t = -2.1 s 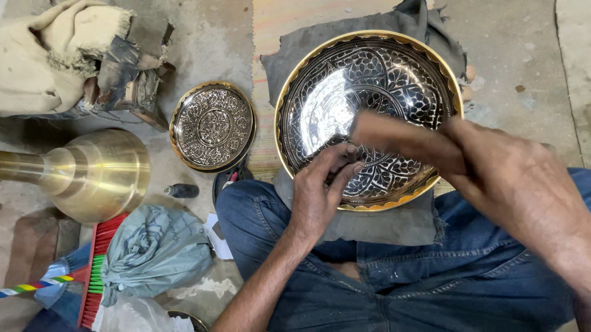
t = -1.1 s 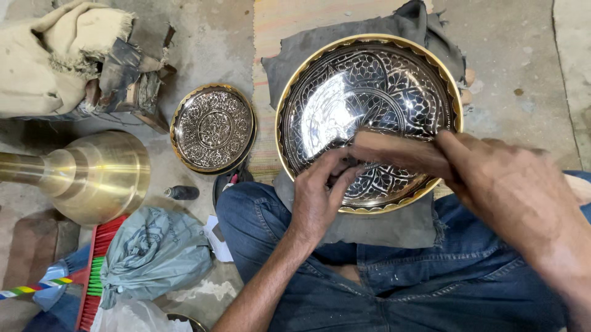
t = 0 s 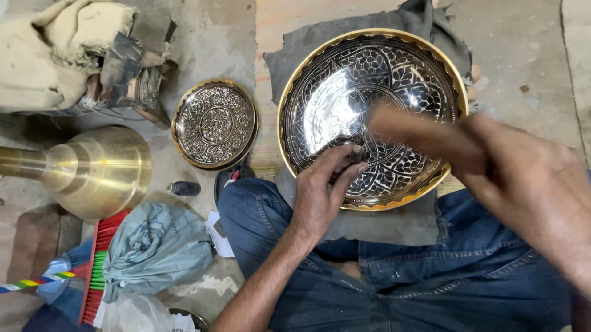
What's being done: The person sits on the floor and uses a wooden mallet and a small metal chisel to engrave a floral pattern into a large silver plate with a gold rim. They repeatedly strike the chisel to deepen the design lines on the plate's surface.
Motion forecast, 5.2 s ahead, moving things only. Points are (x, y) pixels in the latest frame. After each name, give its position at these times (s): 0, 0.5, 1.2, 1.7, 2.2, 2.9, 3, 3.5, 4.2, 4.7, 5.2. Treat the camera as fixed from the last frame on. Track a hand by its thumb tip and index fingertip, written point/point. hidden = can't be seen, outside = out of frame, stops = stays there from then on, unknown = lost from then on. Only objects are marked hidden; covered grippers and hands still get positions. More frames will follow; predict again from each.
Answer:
wooden mallet stick: (454, 148) (444, 144) (446, 168) (443, 169) (437, 170) (449, 165) (444, 171) (450, 178) (465, 166) (476, 133) (487, 153)
small metal chisel: (352, 156) (352, 155) (352, 157) (348, 160) (355, 159) (361, 157) (360, 158) (357, 163) (257, 167) (289, 192) (354, 148)
left hand: (359, 170)/(355, 148) (360, 170)/(354, 147) (361, 169)/(355, 145) (362, 170)/(357, 147) (362, 171)/(356, 149) (364, 172)/(361, 146) (363, 171)/(359, 145) (365, 174)/(362, 143) (267, 169)/(255, 155) (302, 196)/(290, 181) (365, 160)/(359, 140)
right hand: (453, 164)/(468, 143) (447, 166)/(458, 138) (455, 176)/(465, 160) (452, 181)/(459, 159) (443, 192)/(455, 163) (452, 192)/(461, 159) (452, 193)/(468, 156) (455, 199)/(468, 166) (429, 182)/(468, 158) (452, 157)/(478, 112) (462, 174)/(497, 136)

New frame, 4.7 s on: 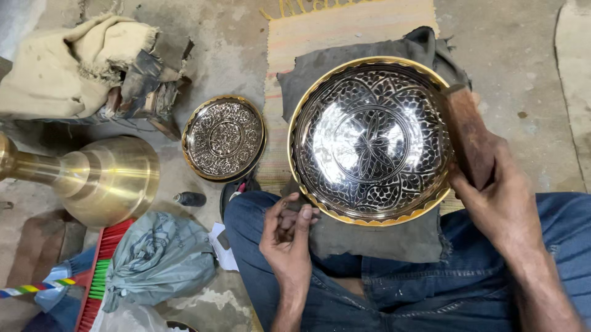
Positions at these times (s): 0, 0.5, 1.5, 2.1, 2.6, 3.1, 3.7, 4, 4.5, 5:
wooden mallet stick: (477, 155) (488, 175) (471, 176) (443, 148) (442, 138) (450, 147) (432, 130) (431, 131) (427, 128) (444, 140)
small metal chisel: (295, 206) (359, 166) (337, 162) (347, 168) (345, 169) stops
left hand: (307, 211)/(295, 195) (369, 177)/(363, 158) (345, 170)/(335, 152) (355, 175)/(347, 157) (353, 177)/(348, 163) stops
right hand: (454, 178)/(479, 135) (464, 194)/(497, 159) (451, 193)/(476, 167) (434, 161)/(432, 129) (440, 151)/(445, 126) (429, 152)/(440, 135) (429, 148)/(444, 134) (430, 146)/(440, 130) (427, 148)/(437, 128) (429, 151)/(430, 127)

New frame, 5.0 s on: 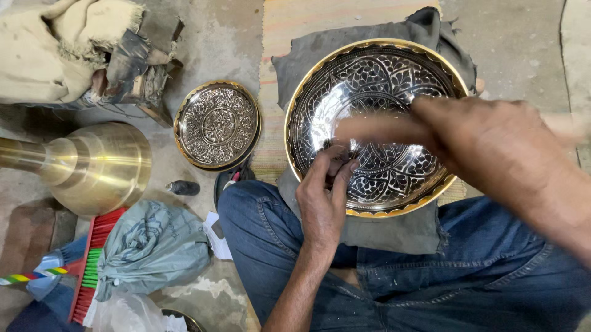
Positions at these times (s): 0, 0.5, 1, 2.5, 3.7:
wooden mallet stick: (443, 129) (448, 136) (446, 134) (435, 134) (450, 146)
right hand: (428, 140)/(430, 115) (429, 140)/(436, 117) (429, 142)/(442, 121) (432, 151)/(440, 133) (435, 149)/(440, 131)

